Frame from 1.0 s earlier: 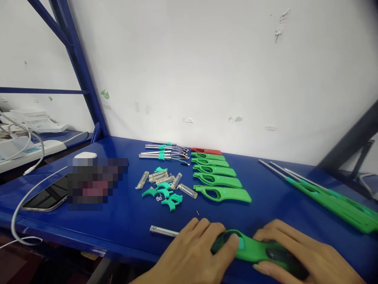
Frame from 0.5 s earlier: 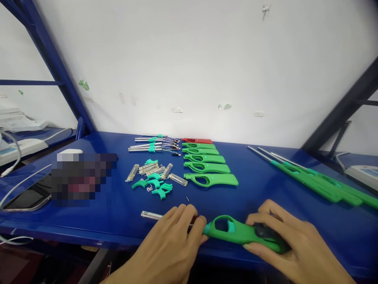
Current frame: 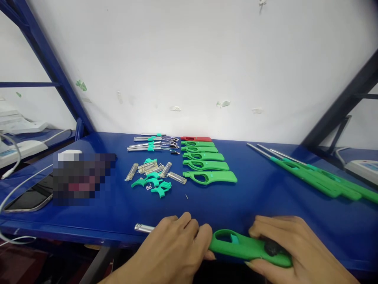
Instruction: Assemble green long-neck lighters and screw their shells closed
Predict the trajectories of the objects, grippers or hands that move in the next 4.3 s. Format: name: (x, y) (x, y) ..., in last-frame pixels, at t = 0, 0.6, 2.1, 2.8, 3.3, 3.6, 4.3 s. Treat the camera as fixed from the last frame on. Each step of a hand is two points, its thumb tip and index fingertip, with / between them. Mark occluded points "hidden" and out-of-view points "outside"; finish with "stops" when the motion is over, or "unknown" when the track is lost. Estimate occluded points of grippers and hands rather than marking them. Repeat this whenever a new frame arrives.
green lighter shell cover half: (247, 248) (239, 235) (232, 227) (225, 221) (232, 217) (270, 208) (263, 201)
green lighter shell base half: hidden hidden hidden hidden (223, 227) (232, 224) (232, 226)
teal lighter trigger: (234, 239) (227, 230) (221, 228) (217, 223) (216, 220) stops
metal nozzle tube with teal collar: (148, 230) (132, 233) (182, 216) (181, 216) (183, 216) (182, 215) (152, 212)
small purple-handled screwdriver: (272, 248) (317, 200) (260, 188) stops
left hand: (204, 246)/(199, 251) (187, 246)/(187, 256) (181, 220)/(187, 220) (189, 218)/(193, 217) (190, 219)/(193, 219) (186, 216)/(190, 217) (203, 212)/(206, 219)
right hand: (241, 260)/(255, 246) (268, 241)/(247, 232) (225, 245)/(216, 214) (211, 229)/(211, 214) (218, 222)/(218, 212) (258, 215)/(248, 194) (245, 221)/(239, 214)

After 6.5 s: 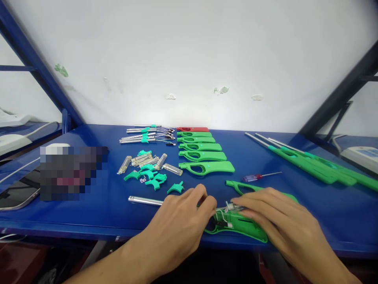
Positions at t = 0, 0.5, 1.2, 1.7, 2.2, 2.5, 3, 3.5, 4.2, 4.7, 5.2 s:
green lighter shell base half: (237, 226) (237, 224) (227, 219) (218, 222) (227, 214) (227, 214) (227, 214) (227, 214) (227, 214) (227, 214) (223, 214)
teal lighter trigger: (176, 188) (176, 188) (176, 188) (176, 188) (176, 188) (176, 188) (178, 187) (166, 180) stops
clear lighter fuel tank: (237, 207) (238, 206) (223, 208) (221, 211) (233, 200) (223, 193) (219, 196) (219, 197) (217, 225) (154, 189) (130, 189)
metal nozzle tube with teal collar: (157, 203) (157, 205) (149, 206) (148, 206) (168, 206) stops
left hand: (202, 208)/(209, 212) (199, 209)/(208, 214) (213, 209)/(213, 204) (205, 212)/(212, 216) (162, 176)/(170, 180) (161, 176)/(171, 177) (165, 185)/(176, 189) (176, 187)/(180, 188) (202, 223)/(210, 215) (141, 188)/(148, 186) (131, 183)/(132, 181)
right hand: (246, 212)/(233, 205) (249, 206)/(237, 202) (234, 209)/(221, 205) (235, 216)/(220, 209) (235, 203)/(237, 210) (237, 204)/(225, 196) (236, 206)/(221, 197) (236, 206)/(221, 197) (248, 259)/(223, 233) (240, 222)/(223, 217) (223, 220)/(213, 205)

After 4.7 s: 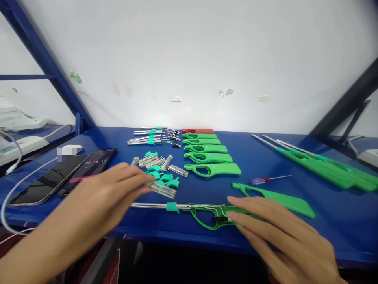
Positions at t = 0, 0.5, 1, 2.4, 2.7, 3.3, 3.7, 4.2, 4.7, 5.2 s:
green lighter shell base half: (229, 215) (230, 216) (231, 216) (234, 217) (234, 216) (234, 215) (228, 214) (228, 214) (228, 213) (272, 144)
clear lighter fuel tank: (162, 189) (139, 189) stops
metal nozzle tube with teal collar: (172, 207) (172, 207) (170, 205) (171, 205) (172, 206) (172, 203) (164, 151) (154, 138) (156, 144) (158, 144)
left hand: (149, 188)/(156, 187) (140, 183)/(140, 181) (173, 210)/(186, 205) (147, 221)/(196, 203) (154, 223)/(199, 202) (156, 211)/(200, 201) (143, 161)/(161, 152) (157, 143)/(156, 138) (158, 151)/(158, 145) (157, 150)/(158, 144)
right hand: (247, 225)/(230, 219) (230, 222)/(220, 206) (228, 223)/(217, 206) (228, 223)/(217, 204) (227, 223)/(217, 199) (229, 221)/(220, 195) (227, 221)/(218, 196) (229, 221)/(221, 194) (230, 221)/(223, 192) (275, 146)/(266, 129)

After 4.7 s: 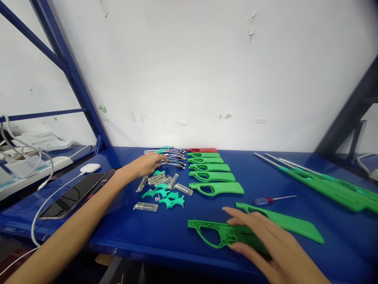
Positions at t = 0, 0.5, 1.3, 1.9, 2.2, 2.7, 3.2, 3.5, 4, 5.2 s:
green lighter shell cover half: (283, 221) (283, 221) (278, 220) (261, 157) (259, 162) (258, 166) (253, 162) (250, 160) (246, 160) (244, 159)
green lighter shell base half: (233, 235) (271, 163) (253, 168) (253, 168) (253, 168) (253, 168) hidden hidden hidden hidden
right hand: (235, 243)/(226, 212) (273, 166)/(263, 150) (301, 238)/(285, 217) (279, 161)/(263, 155) (266, 172)/(261, 163) (265, 176)/(259, 167) unknown

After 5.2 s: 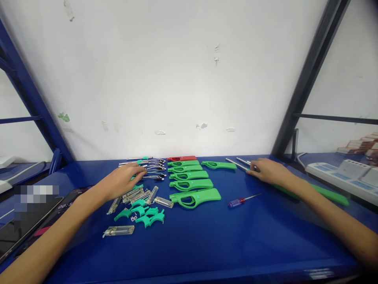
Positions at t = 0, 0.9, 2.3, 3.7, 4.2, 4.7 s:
small purple-handled screwdriver: (242, 200) (242, 200) (251, 198) (255, 196) (252, 202) (252, 199)
green long-neck lighter: (275, 184) (201, 251) (194, 238) stops
right hand: (248, 172)/(248, 165) (193, 269)/(199, 253) (251, 198)/(252, 180) (257, 194)/(260, 176) (242, 203)/(254, 184) (250, 204)/(252, 180)

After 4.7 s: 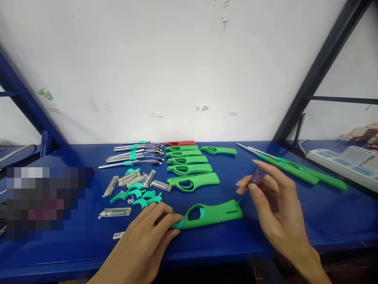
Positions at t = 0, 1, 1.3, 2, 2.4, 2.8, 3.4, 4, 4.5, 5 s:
small purple-handled screwdriver: (252, 184) (254, 186) (256, 186) (253, 182) (256, 184) (260, 187) (252, 184) (259, 189) (254, 184) (258, 183)
right hand: (250, 188)/(256, 164) (254, 188)/(260, 166) (249, 188)/(261, 168) (248, 188)/(254, 163) (252, 185)/(263, 163) (254, 187)/(267, 173) (251, 188)/(262, 165) (249, 189)/(272, 170) (251, 189)/(269, 161) (253, 187)/(269, 161)

